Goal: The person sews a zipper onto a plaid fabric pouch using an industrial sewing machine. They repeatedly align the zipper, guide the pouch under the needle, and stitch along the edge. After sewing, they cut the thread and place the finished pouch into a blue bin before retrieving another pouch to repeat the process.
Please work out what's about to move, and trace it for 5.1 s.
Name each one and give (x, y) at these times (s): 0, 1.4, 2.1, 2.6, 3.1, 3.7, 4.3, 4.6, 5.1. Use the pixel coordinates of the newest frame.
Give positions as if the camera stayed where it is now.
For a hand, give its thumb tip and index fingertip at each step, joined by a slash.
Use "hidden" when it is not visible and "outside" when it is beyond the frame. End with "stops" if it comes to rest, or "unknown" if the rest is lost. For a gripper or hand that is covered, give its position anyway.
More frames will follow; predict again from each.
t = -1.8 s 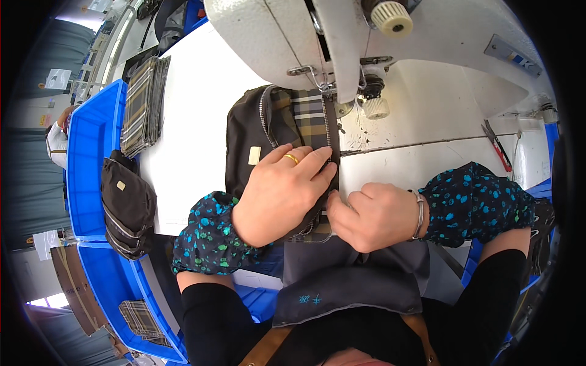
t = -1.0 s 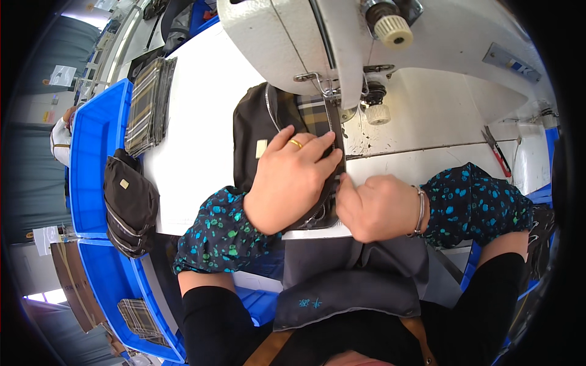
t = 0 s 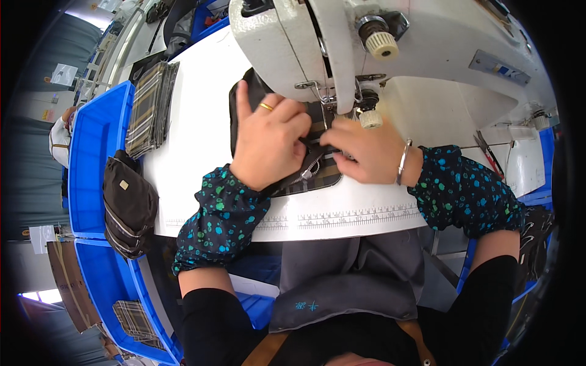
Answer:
dark zippered pouch with plaid lining: (282, 130) (288, 123) (289, 129) (276, 108) (270, 100) (267, 100) (255, 118) (255, 126) (253, 124)
left hand: (291, 136)/(297, 134) (315, 162)/(328, 149) (326, 187)/(336, 173) (319, 148)/(328, 136) (310, 148)/(321, 129) (311, 144)/(328, 126) (323, 144)/(327, 121) (312, 152)/(323, 125) (306, 145)/(321, 124)
right hand: (339, 159)/(335, 147) (351, 166)/(361, 169) (351, 212)/(349, 192) (343, 175)/(335, 155) (344, 163)/(333, 142) (343, 163)/(334, 143) (347, 149)/(339, 137) (344, 163)/(335, 152) (338, 160)/(327, 145)

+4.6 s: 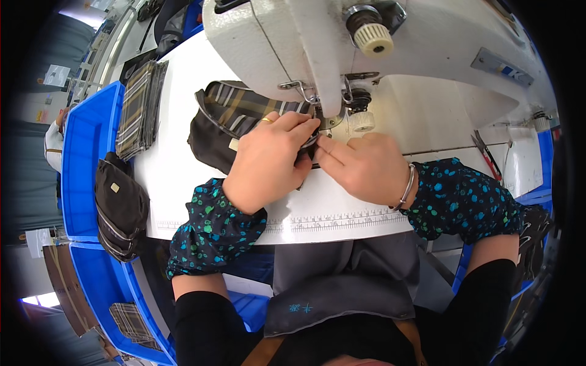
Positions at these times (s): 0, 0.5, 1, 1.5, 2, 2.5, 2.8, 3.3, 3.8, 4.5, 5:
dark zippered pouch with plaid lining: (243, 126) (241, 124) (239, 128) (243, 136) (246, 142) (244, 144) (242, 140) (243, 139) (243, 139) (242, 139) (240, 131)
left hand: (302, 152)/(313, 125) (295, 145)/(311, 123) (299, 148)/(317, 125) (306, 146)/(320, 119) (301, 159)/(320, 131) (310, 157)/(322, 133) (310, 146)/(319, 126) (310, 145)/(319, 120) (301, 147)/(316, 128) (314, 152)/(324, 132) (299, 150)/(315, 135)
right hand: (335, 163)/(326, 152) (329, 160)/(317, 144) (327, 166)/(319, 155) (333, 159)/(326, 145) (337, 182)/(328, 167) (337, 183)/(334, 165) (335, 171)/(335, 154) (336, 168)/(333, 151) (336, 169)/(335, 154) (341, 172)/(333, 152) (339, 178)/(332, 160)

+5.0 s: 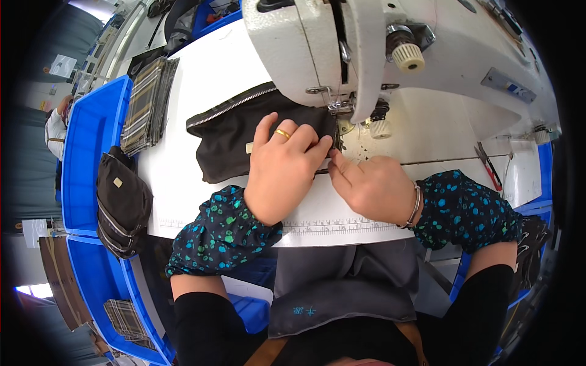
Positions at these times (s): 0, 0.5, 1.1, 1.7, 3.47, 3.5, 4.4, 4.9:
dark zippered pouch with plaid lining: (252, 133) (254, 144) (254, 142) (250, 129) (281, 182) (281, 182) (287, 172) (289, 172)
left hand: (310, 155)/(326, 141) (321, 158)/(329, 149) (319, 159)/(333, 145) (318, 146)/(326, 126) (312, 163)/(325, 134) (313, 167)/(327, 136) (326, 170)/(332, 150) (312, 195)/(333, 166)
right hand: (347, 184)/(341, 166) (343, 193)/(337, 171) (343, 188)/(338, 168) (344, 188)/(337, 168) (334, 213)/(326, 192) (335, 214)/(328, 193) (345, 196)/(350, 182) (354, 226)/(364, 216)

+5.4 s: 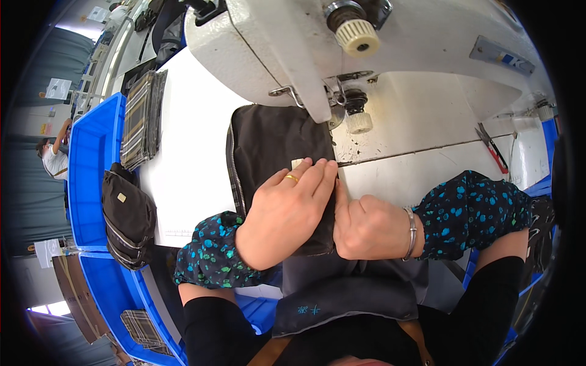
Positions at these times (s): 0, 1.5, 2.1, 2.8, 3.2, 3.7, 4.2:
dark zippered pouch with plaid lining: (280, 172) (273, 136) (270, 119) (269, 116) (273, 116) (262, 99) (250, 89)
left hand: (314, 198)/(329, 167) (313, 162)/(330, 135) (304, 153)/(324, 124) (300, 170)/(311, 157) (308, 179)/(318, 168) (303, 152)/(317, 136) (301, 126)/(310, 111)
right hand: (354, 222)/(361, 211) (345, 181)/(349, 168) (342, 170)/(341, 153) (334, 164)/(330, 155) (341, 181)/(348, 181) (341, 146)/(335, 139) (346, 144)/(340, 133)

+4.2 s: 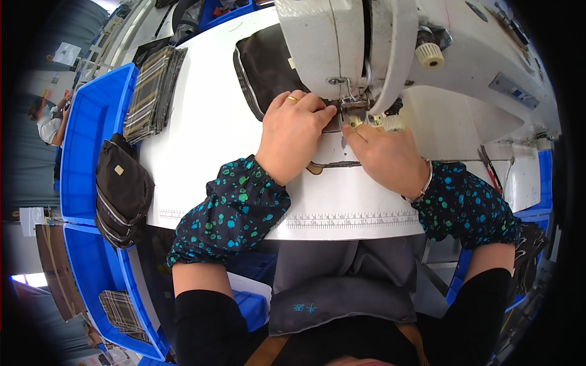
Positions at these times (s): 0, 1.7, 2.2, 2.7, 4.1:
dark zippered pouch with plaid lining: (275, 78) (519, 234) (522, 245) (517, 234) hidden
plaid fabric panel: (148, 93) (148, 93) (148, 93) (148, 93) (180, 111)
right hand: (359, 145)/(355, 134) (505, 245)/(521, 240) (508, 274)/(522, 260) (505, 232)/(521, 218) (460, 239)/(468, 217)

